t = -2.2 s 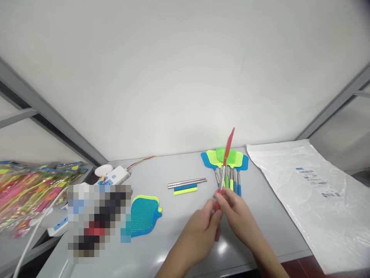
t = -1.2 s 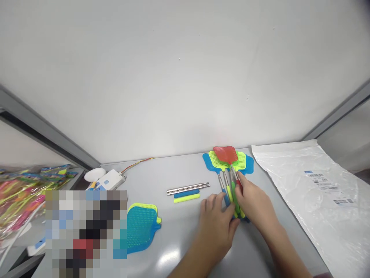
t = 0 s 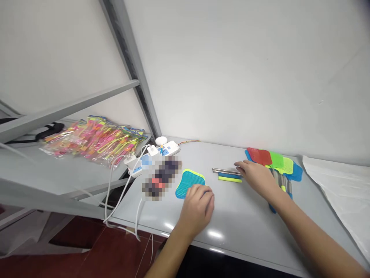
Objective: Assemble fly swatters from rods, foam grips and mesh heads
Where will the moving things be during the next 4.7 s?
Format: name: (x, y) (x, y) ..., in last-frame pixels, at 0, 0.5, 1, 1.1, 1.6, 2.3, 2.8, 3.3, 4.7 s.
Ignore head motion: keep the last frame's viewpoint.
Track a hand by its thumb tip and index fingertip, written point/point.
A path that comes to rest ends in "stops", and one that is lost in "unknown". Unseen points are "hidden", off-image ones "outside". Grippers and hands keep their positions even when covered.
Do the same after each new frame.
yellow foam grip: (230, 179) (230, 179) (229, 182) (231, 185) (230, 192) (224, 192) (225, 191) hidden (233, 195)
telescopic metal rod: (227, 170) (225, 171) (227, 166) (229, 162) (268, 170) (263, 173) (245, 178) (243, 175) (254, 179)
left hand: (211, 198)/(214, 198) (209, 198)/(212, 198) (221, 186)/(219, 186) (222, 187)/(219, 186) (226, 189)/(227, 188) (233, 193)/(229, 190) (239, 192)/(232, 188) (236, 189)/(238, 186) (236, 198)/(235, 206)
right hand: (240, 168)/(238, 168) (228, 166)/(228, 169) (227, 165)/(227, 166) (230, 161)/(229, 162) (270, 160)/(264, 154) (251, 174)/(244, 182) (232, 181)/(232, 188) (233, 181)/(233, 185) (248, 178)/(244, 190)

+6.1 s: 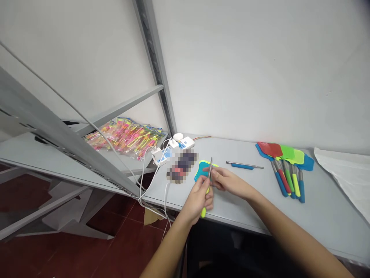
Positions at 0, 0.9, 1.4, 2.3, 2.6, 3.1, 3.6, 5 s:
yellow foam grip: (205, 207) (207, 213) (210, 191) (228, 182) (238, 172) (244, 180) (243, 178) (240, 182)
telescopic metal rod: (210, 172) (200, 181) (205, 164) (229, 155) (254, 155) (260, 168) stops
yellow mesh swatter head: (206, 163) (206, 163) (206, 163) (242, 141) (279, 142) (275, 154) (279, 155) (277, 157)
blue mesh swatter head: (202, 172) (218, 161) (208, 150) stops
left hand: (209, 180)/(211, 184) (206, 186)/(207, 192) (209, 169)/(211, 172) (228, 157)/(230, 168) (255, 155)/(251, 165) (260, 167)/(260, 177) stops
right hand: (210, 172)/(207, 176) (225, 157)/(224, 165) (213, 146)/(213, 142) (246, 136)/(244, 137) (295, 136)/(287, 139) (292, 148)/(286, 156) (291, 149)/(287, 158) (281, 152)/(280, 162)

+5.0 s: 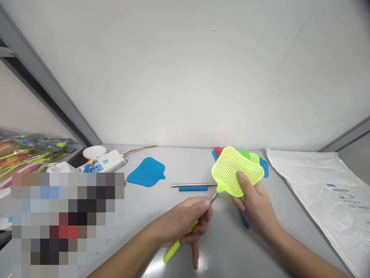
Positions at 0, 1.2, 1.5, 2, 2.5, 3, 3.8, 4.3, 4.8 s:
yellow foam grip: (180, 242) (175, 270) (174, 276) outside (175, 275) (170, 270) (164, 267) (162, 259) (178, 233)
telescopic metal rod: (212, 201) (224, 208) (234, 206) (238, 195) (238, 187) (255, 179) (281, 175) (309, 161) (309, 165)
yellow mesh swatter head: (236, 171) (277, 162) (299, 156) (318, 138) (320, 127) outside outside outside hidden
left hand: (212, 203)/(209, 221) (219, 211)/(217, 238) (221, 216)/(221, 246) (221, 209)/(222, 236) (216, 206)/(219, 230) (218, 207)/(215, 232) (219, 215)/(210, 237) (218, 211)/(208, 233) (207, 202)/(197, 214)
right hand: (238, 172)/(239, 187) (253, 172)/(242, 179) (255, 175)/(242, 177) (255, 169)/(244, 182) (226, 193)/(220, 202) (259, 167)/(249, 176) (283, 159)/(276, 171) (237, 191)/(226, 202) (276, 165)/(266, 174)

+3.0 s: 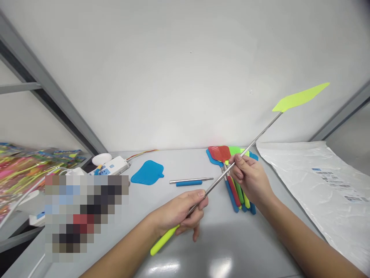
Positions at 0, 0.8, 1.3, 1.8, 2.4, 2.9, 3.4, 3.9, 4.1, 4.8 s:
yellow foam grip: (166, 238) (161, 235) (159, 230) (172, 213) (183, 199) (179, 203) (175, 208) (171, 213) (171, 210) (179, 216)
telescopic metal rod: (232, 164) (251, 159) (268, 144) (269, 148) (273, 152) (276, 152) (274, 155) (268, 161) (264, 163) (249, 174)
yellow mesh swatter head: (301, 98) (343, 85) (356, 73) hidden hidden outside (369, 108) (349, 108) (343, 119) (322, 130)
left hand: (204, 191)/(202, 210) (204, 196)/(198, 214) (203, 192)/(197, 212) (195, 188)/(189, 200) (196, 204)/(186, 196) (197, 198)/(190, 207) (193, 195)/(189, 207) (197, 199)/(194, 212) (194, 198)/(191, 211) (203, 201)/(200, 217)
right hand: (234, 155)/(229, 163) (254, 146)/(249, 157) (217, 175)/(211, 186) (248, 151)/(242, 160) (250, 153)/(242, 162) (244, 155)/(238, 165) (251, 153)/(245, 168) (240, 160)/(222, 170) (262, 149)/(247, 158) (219, 174)/(196, 178)

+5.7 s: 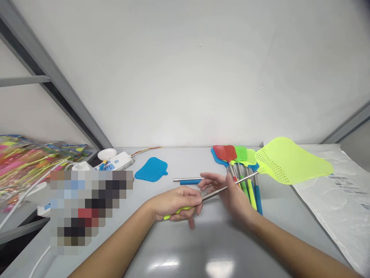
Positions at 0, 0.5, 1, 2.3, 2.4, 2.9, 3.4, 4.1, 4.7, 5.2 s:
yellow foam grip: (178, 212) (180, 211) (190, 225) (219, 217) (227, 218) (257, 197) (249, 195) (247, 195) (245, 200) (245, 200)
telescopic metal rod: (227, 187) (224, 187) (224, 199) (222, 177) (232, 177) (246, 173) (240, 171) (237, 171) stops
yellow mesh swatter head: (291, 162) (273, 163) (263, 174) (224, 141) (234, 138) (238, 150) (234, 151) (231, 152) stops
left hand: (202, 201)/(198, 215) (205, 199)/(201, 214) (215, 206)/(210, 223) (225, 217)/(232, 223) (223, 217)/(229, 226) (196, 175)/(194, 188) (197, 177)/(193, 189) (200, 184)/(191, 196) (199, 183)/(191, 196) (181, 172)/(181, 174)
right hand: (229, 170)/(204, 176) (252, 162)/(232, 156) (241, 174)/(218, 167) (216, 192)/(213, 201) (229, 192)/(222, 195) (249, 177)/(245, 174) (242, 176)/(240, 167) (240, 178)/(239, 167) (236, 178)/(233, 172) (213, 178)/(210, 176)

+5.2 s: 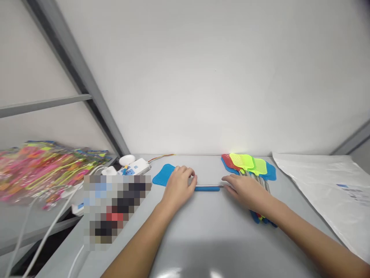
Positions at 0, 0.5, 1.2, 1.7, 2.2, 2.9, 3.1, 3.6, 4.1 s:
blue mesh swatter head: (164, 175) (164, 175) (164, 175) (164, 175) (164, 175) (164, 175) (164, 175) (164, 175) (201, 185)
blue foam grip: (207, 188) (208, 192) (201, 176) (210, 190) (212, 192) (216, 198) (198, 187) (188, 211) (190, 208)
telescopic metal rod: (209, 185) (206, 189) (228, 176) (259, 172) (238, 175) (228, 178) (195, 166) (164, 169) (178, 168)
left hand: (197, 177)/(197, 180) (207, 195)/(201, 190) (203, 175)/(198, 176) (216, 191)/(216, 192) (217, 193)/(218, 195) (221, 197)/(223, 199) (203, 181)/(203, 181) (188, 171)/(192, 181) (190, 170)/(194, 181)
right hand: (227, 185)/(223, 182) (219, 186)/(218, 189) (236, 169)/(238, 169) (277, 160)/(270, 164) (247, 167)/(243, 172) (234, 177)/(225, 177) (221, 172)/(211, 171) (194, 185)/(195, 189) (202, 194)/(204, 179)

